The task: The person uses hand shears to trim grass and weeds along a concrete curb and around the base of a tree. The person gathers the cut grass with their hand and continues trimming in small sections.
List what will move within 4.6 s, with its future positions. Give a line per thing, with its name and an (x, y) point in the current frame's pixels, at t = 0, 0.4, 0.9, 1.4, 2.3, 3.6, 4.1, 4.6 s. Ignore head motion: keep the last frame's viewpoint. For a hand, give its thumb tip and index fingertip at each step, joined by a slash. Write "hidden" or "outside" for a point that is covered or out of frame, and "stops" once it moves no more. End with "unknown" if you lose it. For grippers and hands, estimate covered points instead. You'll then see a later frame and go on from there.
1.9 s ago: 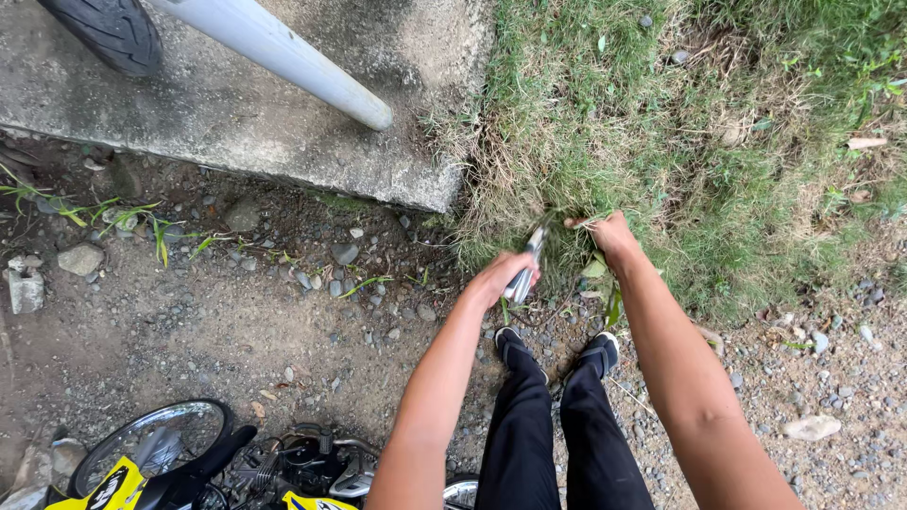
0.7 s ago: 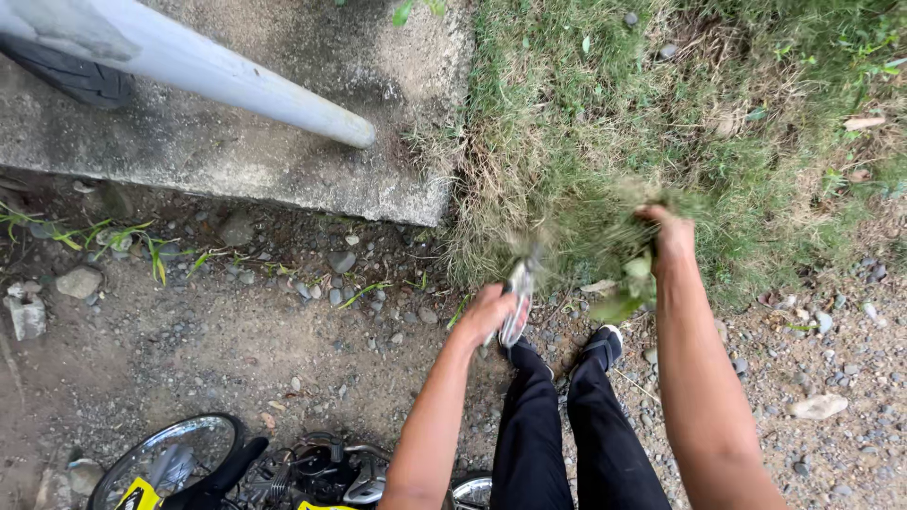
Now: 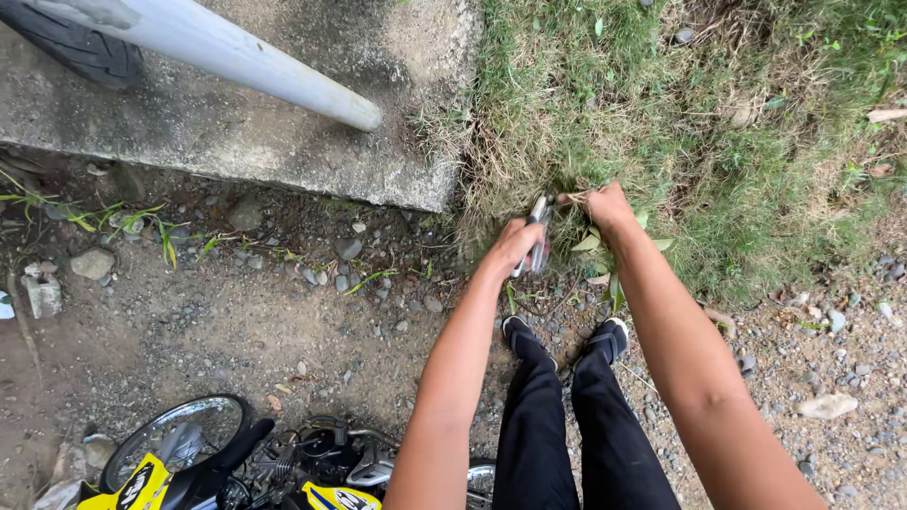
silver and black hand shears: (536, 231) (541, 226) (525, 258) (550, 244) (540, 243) (549, 218) (552, 256) (567, 221)
bunch of cut grass and green leaves: (601, 237) (608, 253) (599, 227) (613, 241) (613, 259) (615, 229) (623, 245) (628, 243)
left hand: (539, 238)/(541, 243) (546, 230)/(544, 237) (530, 273)/(529, 274) (558, 250)/(556, 253) (547, 254)/(542, 256) (558, 221)/(554, 228) (552, 271)/(549, 274) (570, 227)/(570, 236)
right hand: (571, 192)/(582, 201) (573, 207)/(594, 206) (588, 212)/(591, 193) (582, 201)/(591, 204) (581, 209)/(602, 212) (583, 176)/(591, 177) (605, 197)/(613, 202) (616, 198)/(624, 202)

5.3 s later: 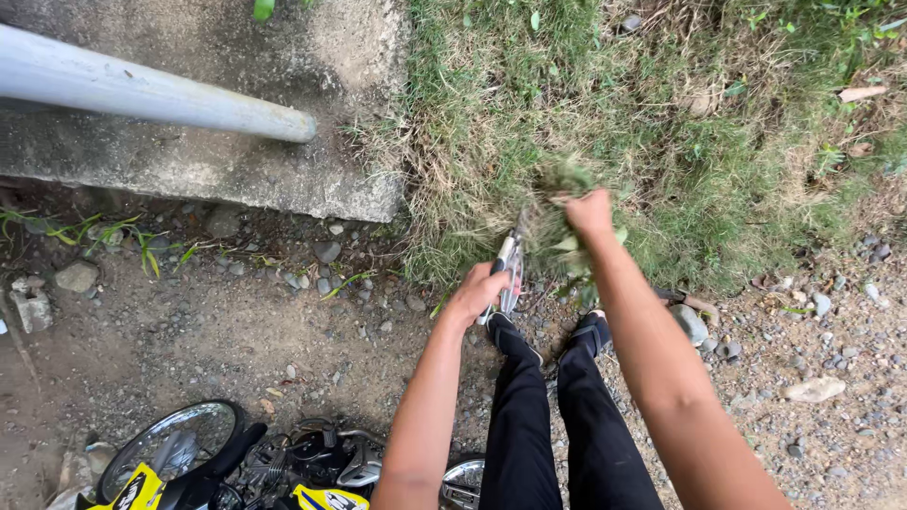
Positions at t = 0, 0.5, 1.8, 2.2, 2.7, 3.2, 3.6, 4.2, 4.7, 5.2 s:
silver and black hand shears: (509, 261) (535, 226) (518, 252) (522, 240) (523, 243) (496, 306) (458, 289) (504, 228) (507, 215) (497, 260)
bunch of cut grass and green leaves: (578, 227) (601, 236) (597, 269) (594, 267) (591, 267) (597, 256) (542, 262) (580, 253) (588, 251) (579, 257)
left hand: (507, 281)/(516, 280) (543, 230)/(542, 234) (528, 261)/(524, 264) (526, 252)/(524, 257) (536, 255)/(529, 259) (508, 327)/(501, 317) (455, 310)/(465, 303) (513, 238)/(511, 246) (514, 237)/(510, 246) (506, 263)/(506, 269)
right hand: (560, 198)/(562, 197) (572, 183)/(619, 182) (571, 209)/(583, 224) (571, 211)/(568, 212) (569, 210)/(582, 228) (578, 224)/(599, 212) (493, 234)/(517, 210) (550, 205)/(554, 205) (561, 201)/(568, 205) (563, 204)/(556, 207)

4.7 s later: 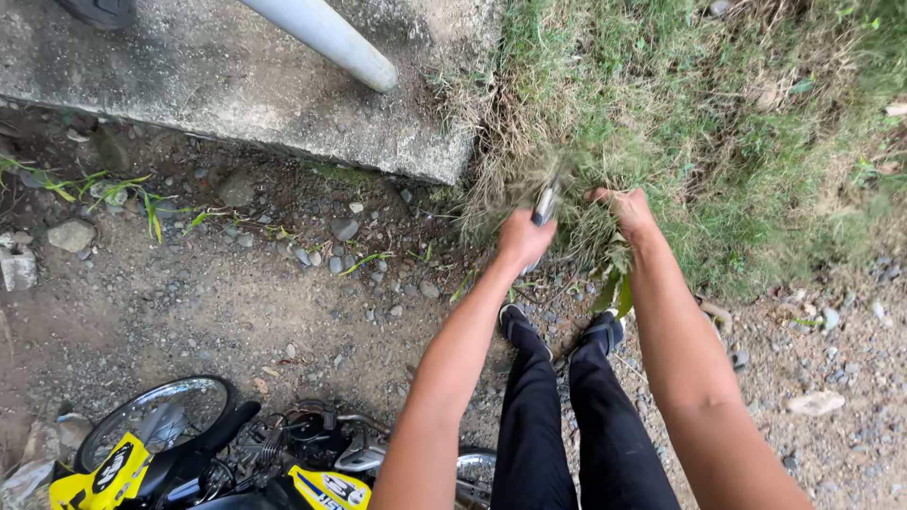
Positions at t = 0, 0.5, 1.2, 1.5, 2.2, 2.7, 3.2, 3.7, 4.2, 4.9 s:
silver and black hand shears: (546, 203) (530, 248) (528, 239) (510, 281) (535, 225) (524, 228) (585, 266) (555, 253) (572, 259) (565, 194)
bunch of cut grass and green leaves: (615, 248) (609, 251) (624, 255) (675, 226) (615, 239) (639, 237) hidden hidden hidden hidden
left hand: (552, 225)/(545, 234) (541, 250)/(537, 258) (542, 240)/(539, 241) (512, 298)/(515, 293) (544, 237)/(538, 240) (527, 247)/(516, 251) (600, 287)/(602, 271) (560, 260)/(567, 258) (571, 281)/(562, 279) (575, 202)/(573, 205)
right hand: (593, 197)/(597, 202) (600, 197)/(589, 201) (607, 197)/(612, 203) (663, 195)/(659, 184) (577, 186)/(587, 194) (625, 224)/(644, 219) (649, 203)/(669, 181) (608, 170)/(612, 170) (647, 183)/(648, 185) (602, 158)/(604, 154)

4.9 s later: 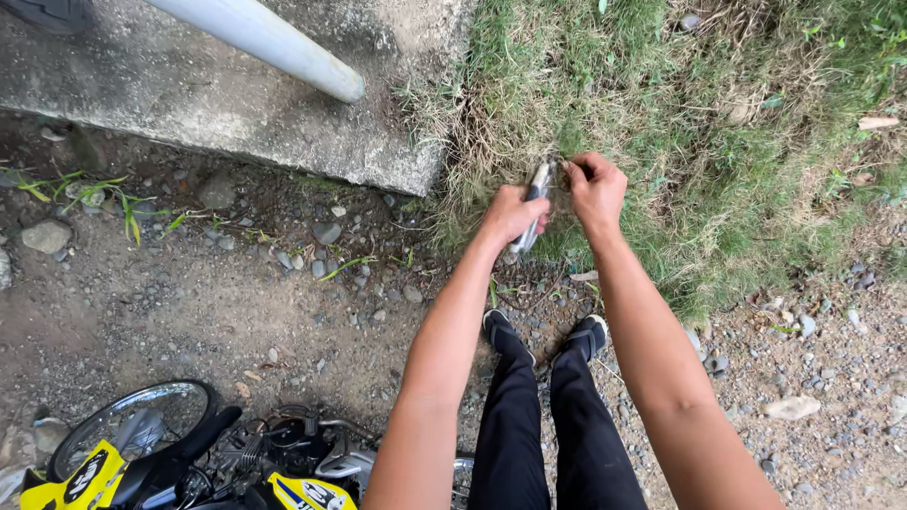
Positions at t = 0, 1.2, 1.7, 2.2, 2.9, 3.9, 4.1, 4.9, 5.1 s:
silver and black hand shears: (534, 203) (441, 247) (485, 184) (486, 198) (457, 271) (501, 233) (502, 235) (481, 280) (477, 270)
left hand: (544, 210)/(542, 213) (447, 299)/(414, 251) (476, 196)/(472, 186) (477, 201)/(472, 203) (462, 285)/(464, 289) (515, 249)/(517, 247) (518, 233)/(512, 246) (495, 297)/(500, 283) (475, 286)/(492, 271)
right hand: (570, 166)/(572, 163) (509, 195)/(500, 186) (536, 188)/(529, 179) (542, 191)/(539, 185) (547, 211)/(535, 202) (564, 215)/(548, 206) (567, 214)/(553, 200) (640, 204)/(649, 193) (579, 195)/(587, 190)

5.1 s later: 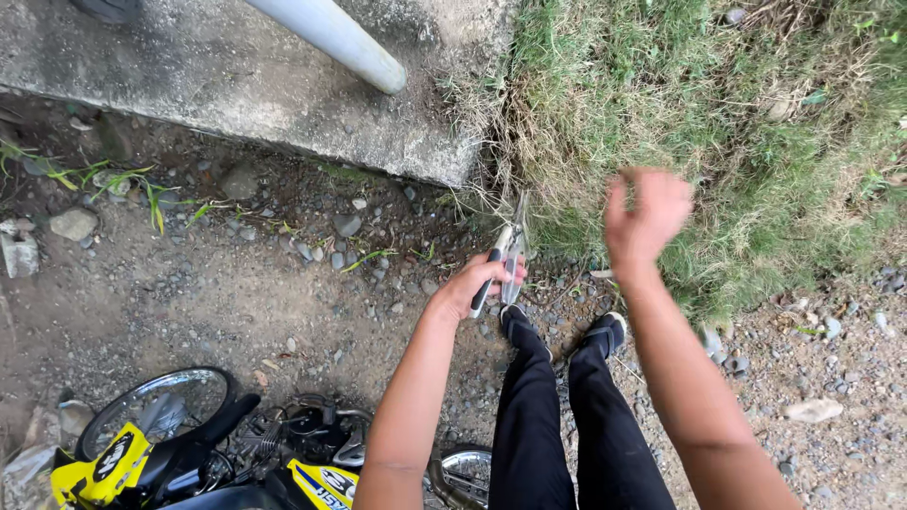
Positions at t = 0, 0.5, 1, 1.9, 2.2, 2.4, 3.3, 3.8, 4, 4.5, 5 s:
silver and black hand shears: (506, 258) (543, 216) (535, 225) (541, 217) (536, 224) (514, 268) (548, 221) (534, 270) (563, 262) (575, 186) (561, 214)
tuft of dry grass clippings: hidden hidden hidden hidden hidden hidden (595, 183) (658, 179) (601, 169) (631, 157) (615, 135)
left hand: (504, 274)/(520, 260) (552, 228)/(550, 233) (544, 229)/(545, 235) (554, 214)/(552, 219) (548, 226)/(543, 237) (518, 277)/(529, 271) (558, 232)/(556, 236) (545, 295)/(541, 289) (563, 295)/(562, 285) (579, 202)/(578, 206) (570, 225)/(570, 228)
right hand: (614, 184)/(623, 179) (568, 183)/(574, 185) (581, 183)/(585, 186) (569, 184)/(575, 182) (575, 184)/(577, 178) (597, 176)/(597, 177) (591, 195)/(590, 198) (655, 186)/(652, 175) (578, 168)/(583, 173) (610, 168)/(614, 179) (596, 148)/(622, 153)

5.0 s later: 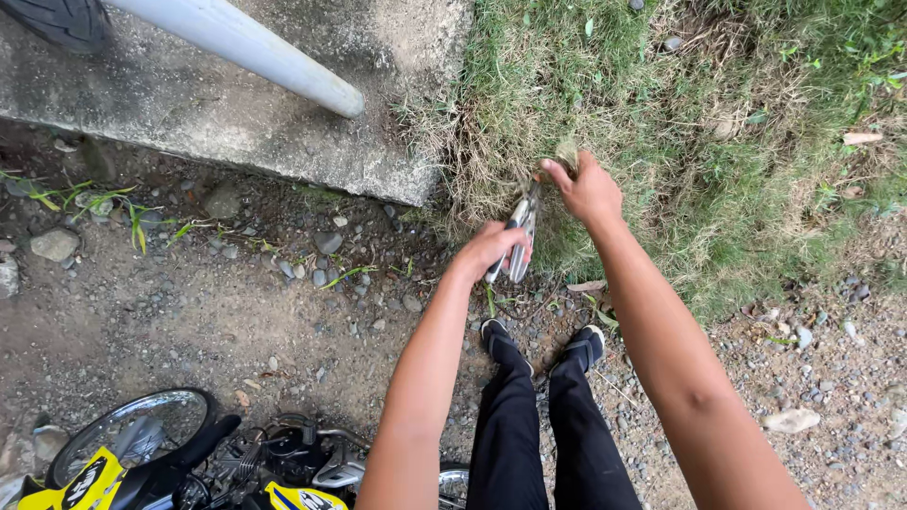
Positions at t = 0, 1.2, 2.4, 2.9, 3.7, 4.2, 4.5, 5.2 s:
silver and black hand shears: (519, 232) (553, 235) (522, 267) (521, 237) (482, 285) (471, 179) (454, 254) (479, 200)
tuft of dry grass clippings: (567, 157) (596, 185) (586, 163) (595, 153) (538, 184) (540, 178) (530, 174) (543, 195)
left hand: (527, 243)/(528, 246) (562, 234)/(560, 239) (533, 279)/(535, 274) (526, 262)/(524, 254) (482, 324)/(462, 286) (455, 195)/(456, 180) (437, 269)/(437, 248) (466, 207)/(464, 198)
right hand: (549, 170)/(575, 174) (588, 192)/(588, 188) (563, 170)/(565, 182) (571, 162)/(572, 171) (516, 181)/(531, 176) (518, 184)/(526, 184) (520, 161)/(520, 160) (526, 194)/(522, 183)

